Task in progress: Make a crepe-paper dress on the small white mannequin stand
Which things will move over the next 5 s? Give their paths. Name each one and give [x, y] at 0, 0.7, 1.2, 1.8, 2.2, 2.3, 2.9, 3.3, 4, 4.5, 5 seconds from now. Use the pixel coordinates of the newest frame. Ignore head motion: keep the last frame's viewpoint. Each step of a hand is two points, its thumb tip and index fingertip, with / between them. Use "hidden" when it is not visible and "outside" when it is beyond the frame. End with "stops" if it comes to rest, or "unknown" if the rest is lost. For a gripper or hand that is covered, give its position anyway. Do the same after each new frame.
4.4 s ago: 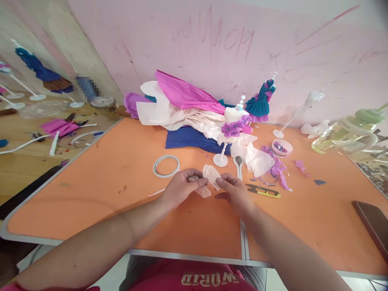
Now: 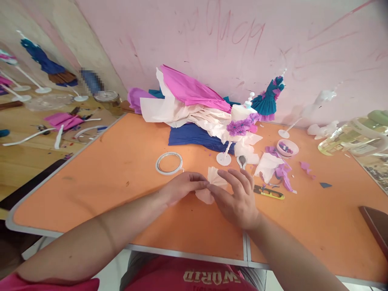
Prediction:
pale pink crepe-paper bow: [210, 185] [210, 185] [211, 185] [209, 180] [213, 179] [213, 181] [211, 187] [204, 177] [193, 202] [192, 176] [199, 134]
small white mannequin with cream and purple paper dress: [241, 124] [241, 124] [241, 124] [241, 124] [241, 124] [241, 124] [241, 124] [240, 126] [216, 138] [211, 138] [208, 127]
left hand: [210, 184]/[208, 188] [209, 182]/[206, 186] [210, 182]/[208, 188] [208, 176]/[205, 177] [210, 178]/[205, 176] [209, 178]/[205, 174] [211, 188]/[208, 191] [203, 181]/[204, 180] [187, 206]/[191, 188] [179, 173]/[180, 164] [190, 136]/[185, 116]
right hand: [218, 190]/[211, 185] [218, 194]/[214, 197] [223, 188]/[213, 186] [240, 175]/[234, 174] [214, 185]/[214, 185] [216, 186]/[215, 186] [241, 169]/[242, 163] [234, 157]/[234, 145] [211, 161]/[213, 164] [208, 165]/[209, 166] [237, 162]/[236, 152]

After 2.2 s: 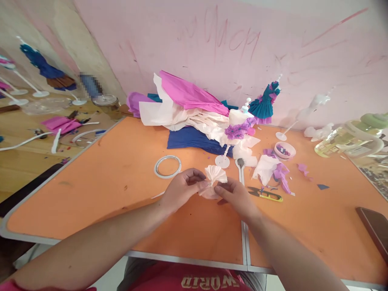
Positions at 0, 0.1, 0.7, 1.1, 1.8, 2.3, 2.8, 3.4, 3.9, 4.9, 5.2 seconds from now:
pale pink crepe-paper bow: [212, 182] [212, 184] [211, 190] [203, 181] [191, 207] [189, 183] [191, 136] [196, 137] [203, 137] [207, 137] [207, 137]
small white mannequin with cream and purple paper dress: [238, 129] [238, 129] [238, 129] [239, 129] [215, 141] [209, 140] [204, 131] stops
left hand: [209, 181]/[204, 179] [208, 181]/[204, 177] [210, 191]/[207, 194] [202, 184]/[203, 183] [186, 210]/[190, 192] [179, 177]/[180, 168] [189, 141]/[184, 122] [183, 153]/[181, 89] [189, 138]/[192, 87] [205, 141]/[203, 106] [205, 142]/[203, 104]
right hand: [213, 188]/[213, 188] [215, 189]/[214, 189] [240, 171]/[241, 165] [232, 160]/[232, 148] [210, 164]/[212, 167] [207, 168]/[208, 168] [236, 165]/[235, 155] [209, 146]/[213, 148] [210, 149]/[214, 148] [209, 144]/[215, 145] [210, 143]/[215, 147]

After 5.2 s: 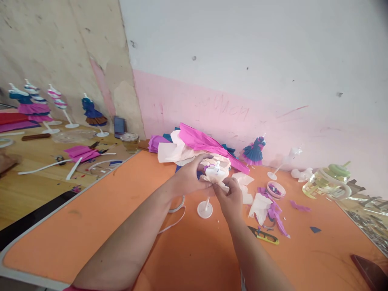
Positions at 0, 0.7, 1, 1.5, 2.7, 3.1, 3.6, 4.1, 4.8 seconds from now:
pale pink crepe-paper bow: [216, 181] [217, 181] [216, 183] [217, 185] [223, 224] stops
white tape roll: [174, 203] [174, 203] [174, 203] [174, 203] hidden [213, 218] [213, 219] [214, 220] [218, 232]
right hand: [216, 184]/[219, 187] [217, 184]/[221, 184] [216, 185]/[221, 183] [216, 186]/[221, 185] [229, 224]/[221, 224] [220, 228]/[220, 235] [214, 236]/[215, 242] [225, 236]/[219, 230] [226, 232]/[223, 233]

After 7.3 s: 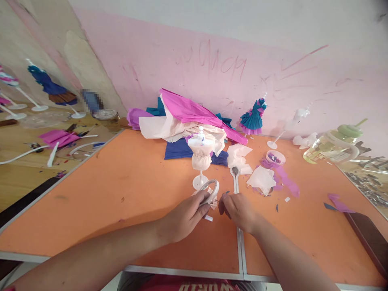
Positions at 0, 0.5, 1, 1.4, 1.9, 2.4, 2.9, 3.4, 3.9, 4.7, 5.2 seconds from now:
pale pink crepe-paper bow: [213, 203] [213, 203] [213, 203] [213, 203] [213, 203] [213, 203] [213, 203] [213, 203] [213, 203] [200, 200] [202, 200]
white tape roll: [209, 193] [203, 191] [202, 190] [208, 193] [210, 194] [209, 194] [209, 195] [207, 196] [186, 189] [159, 179] [159, 179]
yellow and black thread snips: [223, 201] [215, 207] [215, 208] [219, 204] hidden hidden hidden hidden [228, 209] [209, 218] [208, 215]
left hand: [211, 203]/[215, 204] [210, 202]/[206, 202] [209, 202]/[205, 201] [208, 204]/[212, 206] stops
right hand: [223, 192]/[223, 216] [216, 195]/[216, 225] [218, 194]/[218, 225] [221, 195]/[220, 220] [219, 200]/[219, 217] [217, 200]/[216, 220] [213, 203]/[215, 219] [213, 201]/[220, 217] [227, 212]/[229, 210] [210, 214]/[213, 210] [208, 211]/[214, 209]

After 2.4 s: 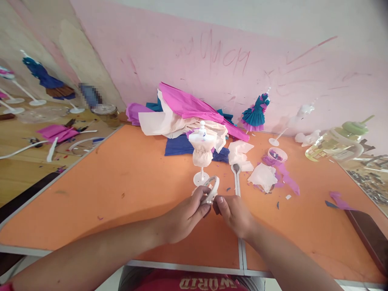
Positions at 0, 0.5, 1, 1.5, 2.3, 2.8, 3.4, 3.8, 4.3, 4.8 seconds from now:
pale pink crepe-paper bow: [212, 197] [212, 197] [212, 197] [212, 197] [203, 197] [205, 197] stops
white tape roll: [210, 191] [210, 192] [209, 193] [188, 185] [160, 175] stops
yellow and black thread snips: hidden hidden hidden [230, 206] [210, 215] [209, 212] [213, 205] [222, 193] [247, 189] [247, 189]
right hand: [218, 197]/[218, 217] [215, 200]/[216, 216] [215, 198]/[222, 214] [229, 209]/[231, 207] [211, 211]/[214, 207] [210, 208]/[215, 206] [213, 202]/[218, 200] [224, 190]/[229, 194] [211, 203]/[210, 195] [214, 201]/[210, 202]

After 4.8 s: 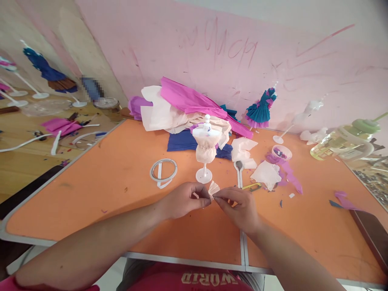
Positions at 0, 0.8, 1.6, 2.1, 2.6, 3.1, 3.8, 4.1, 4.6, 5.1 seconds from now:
pale pink crepe-paper bow: [211, 194] [210, 194] [206, 194] [204, 194] [204, 195] [216, 183] [211, 190] [211, 201] [205, 218] [205, 205]
left hand: [212, 200]/[207, 203] [213, 197]/[209, 201] [207, 190]/[208, 190] [200, 191]/[202, 194] [202, 185]/[200, 190] [214, 197]/[215, 187] [212, 192]/[217, 189] [210, 199]/[213, 200] [207, 212]/[208, 195] [206, 206]/[209, 191]
right hand: [218, 198]/[213, 199] [238, 181]/[233, 171] [216, 194]/[214, 196] [215, 193]/[211, 196] [211, 193]/[211, 196] [222, 189]/[229, 186] [216, 201]/[219, 194] [227, 195]/[222, 185] [219, 205]/[211, 207] [213, 203]/[212, 202]

